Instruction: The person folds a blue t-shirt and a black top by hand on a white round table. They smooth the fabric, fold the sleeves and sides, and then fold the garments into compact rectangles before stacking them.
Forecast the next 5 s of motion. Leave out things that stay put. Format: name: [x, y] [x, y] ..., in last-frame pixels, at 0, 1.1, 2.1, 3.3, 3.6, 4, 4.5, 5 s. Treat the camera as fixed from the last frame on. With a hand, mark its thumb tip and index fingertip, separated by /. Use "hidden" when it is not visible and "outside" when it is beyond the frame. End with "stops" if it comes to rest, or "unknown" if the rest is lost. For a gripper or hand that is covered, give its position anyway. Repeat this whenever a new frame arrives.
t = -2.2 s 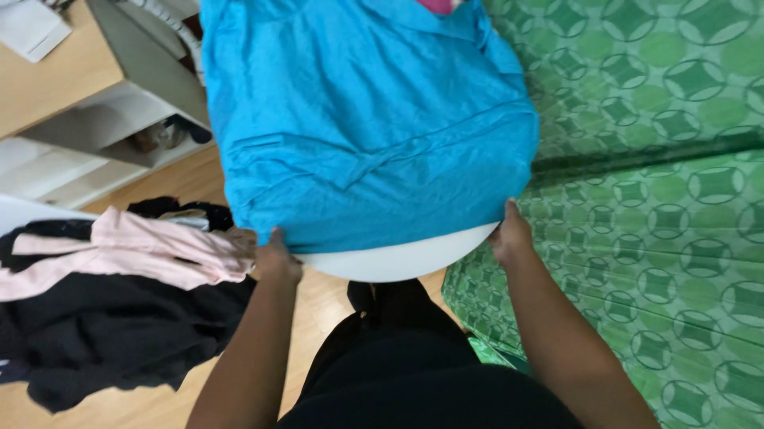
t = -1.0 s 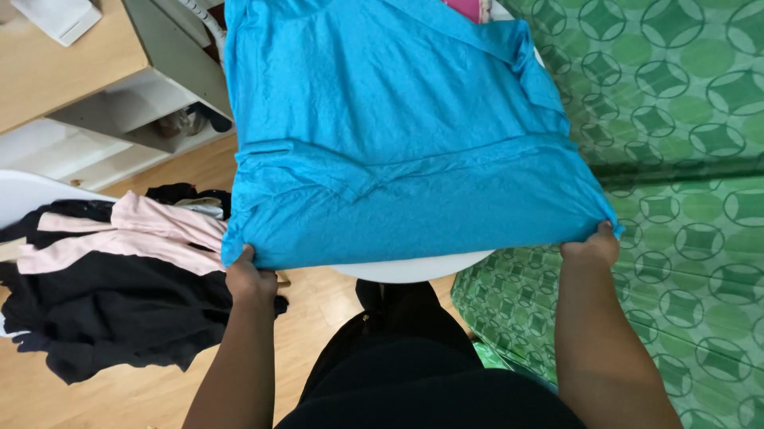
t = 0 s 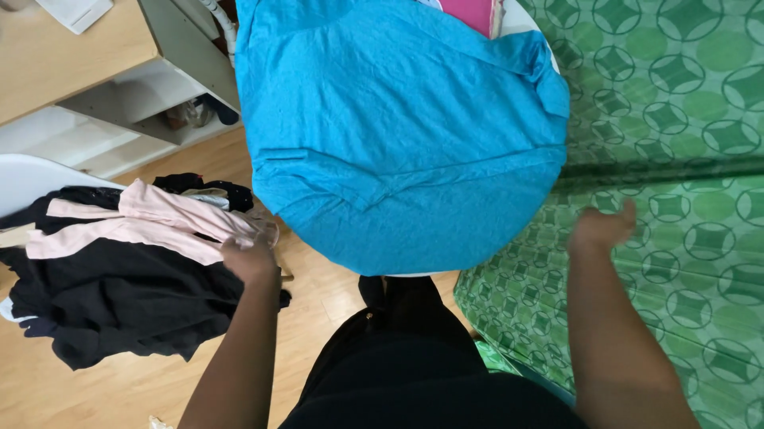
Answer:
blue t-shirt: [400, 137] [391, 145] [394, 134] [390, 132] [389, 148] [399, 154] [395, 187] [394, 192]
left hand: [262, 233]/[232, 238] [283, 184]/[286, 174] [284, 187]/[293, 168] [393, 68]/[409, 32] [343, 66]/[348, 59] [283, 43]/[281, 39] [288, 200]/[277, 184] [287, 214]/[287, 196]
right hand: [599, 205]/[633, 200] [402, 185]/[390, 175] [433, 172]/[418, 160] [423, 70]/[423, 35] [446, 80]/[440, 61] [467, 98]/[471, 75] [495, 153]/[487, 134] [558, 146]/[554, 131]

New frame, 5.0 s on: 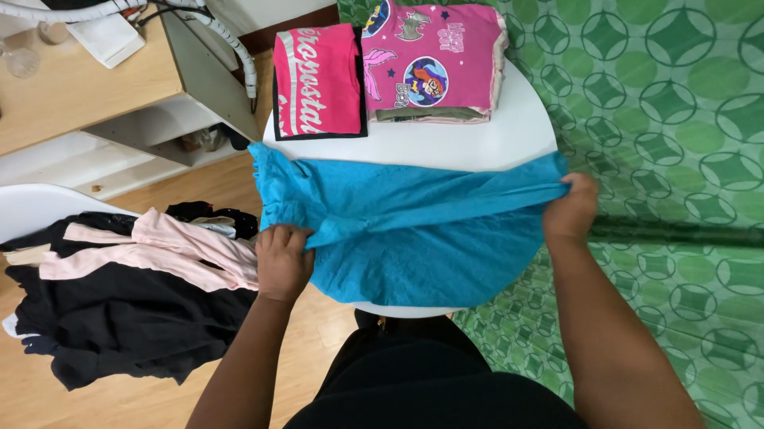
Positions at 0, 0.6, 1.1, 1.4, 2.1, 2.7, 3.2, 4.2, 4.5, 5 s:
blue t-shirt: [408, 226] [420, 240] [411, 246] [417, 248] [414, 239] [415, 241] [412, 240] [371, 253] [366, 239] [358, 233]
left hand: [308, 248]/[309, 231] [318, 282]/[322, 267] [316, 290]/[318, 273] [310, 289]/[312, 279] [318, 280]/[321, 269] [318, 284]/[320, 271] [312, 292]/[316, 282] [241, 196]/[252, 202] [250, 189]/[248, 190] [215, 209]/[230, 216]
right hand: [568, 193]/[565, 179] [590, 267]/[585, 260] [500, 260]/[485, 242] [390, 297]/[368, 273] [383, 296]/[375, 259] [386, 297]/[376, 258] [388, 298]/[373, 260] [325, 247]/[319, 226] [299, 239]/[323, 206] [289, 252]/[311, 205]

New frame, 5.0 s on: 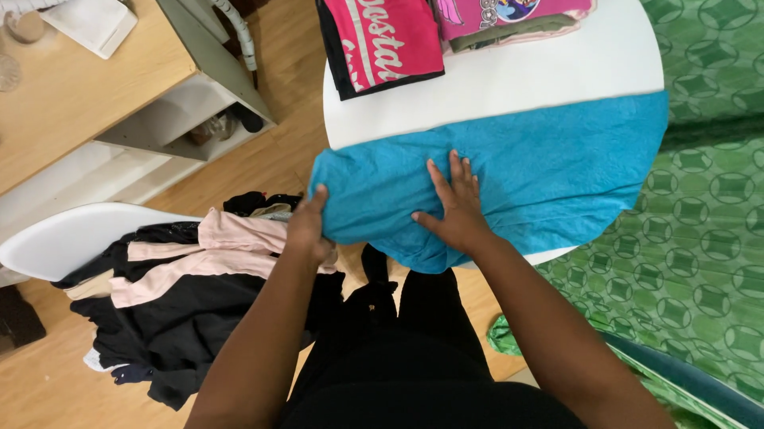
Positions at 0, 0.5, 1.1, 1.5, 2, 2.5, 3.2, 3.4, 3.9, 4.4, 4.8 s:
blue t-shirt: [492, 181] [495, 175] [506, 178] [511, 169] [520, 171] [512, 171] [506, 177] [501, 174] [490, 177] [491, 185] [492, 184]
left hand: [325, 188]/[331, 194] [307, 195]/[336, 194] [343, 224]/[326, 210] [454, 262]/[444, 223] [458, 258]/[460, 227] [411, 244]/[410, 227] [343, 198]/[340, 199] [341, 209]/[317, 203] [355, 186]/[312, 168] [326, 173]/[328, 169] [353, 186]/[341, 170]
right hand: [415, 217]/[432, 161] [431, 220]/[432, 171] [477, 250]/[463, 232] [489, 233]/[480, 224] [495, 227]/[486, 217] [501, 206]/[495, 202] [472, 166]/[468, 151] [467, 166]/[474, 135] [413, 213]/[422, 170] stops

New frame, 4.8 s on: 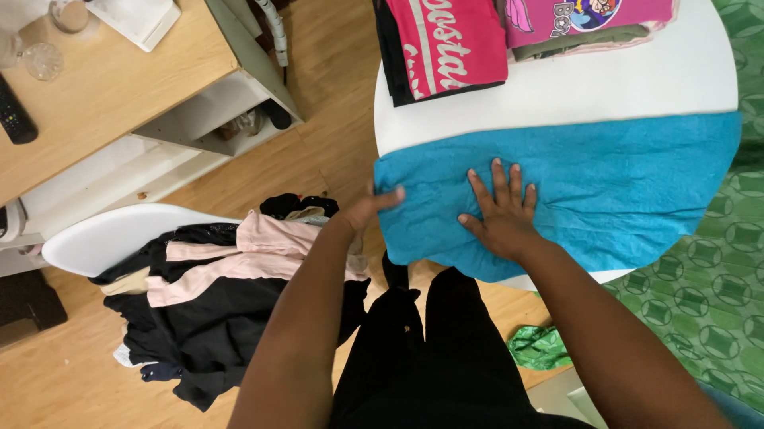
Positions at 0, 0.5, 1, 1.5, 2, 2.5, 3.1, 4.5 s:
blue t-shirt: [552, 197] [550, 199] [544, 204] [577, 207] [614, 206] [599, 202] [592, 203] [606, 199]
left hand: [404, 191]/[387, 172] [385, 212]/[383, 200] [374, 189]/[369, 176] [430, 166]/[407, 145] [488, 174]/[480, 151] [507, 250]/[483, 223] [557, 307]/[567, 295] [521, 240]/[542, 194]
right hand: [460, 219]/[473, 175] [462, 220]/[474, 175] [484, 215]/[494, 181] [507, 228]/[505, 205] [592, 198]/[547, 187] [574, 190]/[587, 178] [592, 172]/[612, 149] [576, 217]/[611, 189]

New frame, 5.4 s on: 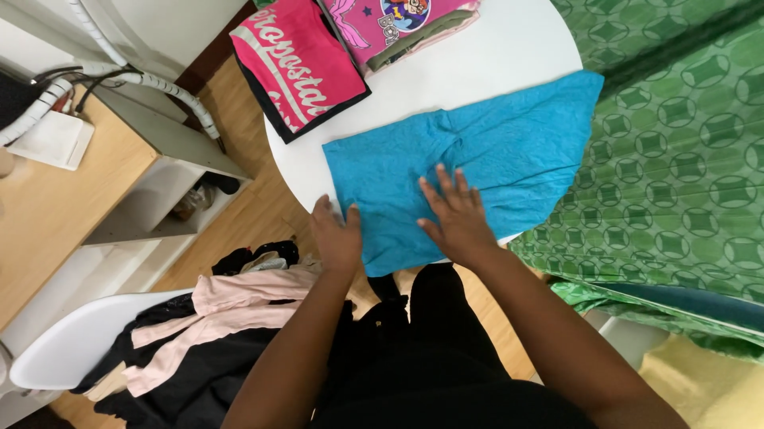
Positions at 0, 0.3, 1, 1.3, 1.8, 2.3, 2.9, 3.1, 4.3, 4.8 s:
blue t-shirt: [460, 173] [461, 173] [450, 176] [479, 171] [476, 170] [473, 172] [472, 177] [456, 176] [436, 192] [424, 194]
left hand: [354, 205]/[323, 191] [372, 202]/[356, 207] [371, 193]/[354, 149] [460, 224]/[467, 192] [429, 267]/[442, 244] [421, 261]/[437, 244] [414, 207]/[393, 217] [399, 193]/[392, 191] [370, 195]/[351, 185] [406, 228]/[378, 243]
right hand: [422, 224]/[426, 180] [411, 229]/[422, 188] [415, 187]/[404, 174] [513, 159]/[486, 161] [472, 180]/[481, 141] [480, 177]/[471, 162] [448, 208]/[447, 178] [435, 208]/[433, 178] [491, 206]/[522, 188] [462, 184]/[468, 158]

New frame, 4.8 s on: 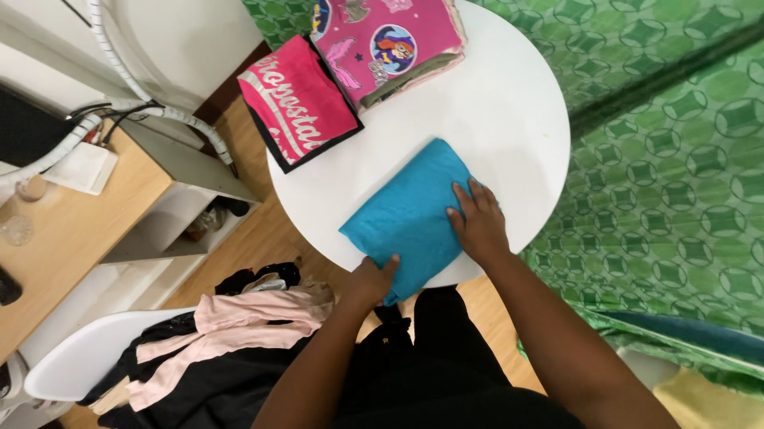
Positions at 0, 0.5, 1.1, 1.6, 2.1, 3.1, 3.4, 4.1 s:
blue t-shirt: [412, 220] [414, 219] [418, 237] [424, 185] [422, 83] [389, 1] [383, 21] [381, 26]
left hand: [394, 253]/[370, 268] [369, 225]/[361, 236] [380, 222]/[382, 232] [359, 169]/[378, 184] [357, 67]/[373, 88] [348, 1]/[313, 3] [378, 20]/[356, 5] [378, 22]/[353, 7]
right hand: [447, 211]/[453, 186] [455, 215]/[486, 187] [459, 220]/[459, 229] [480, 163]/[467, 163] [476, 51]/[469, 59] outside [379, 13]/outside [381, 18]/outside

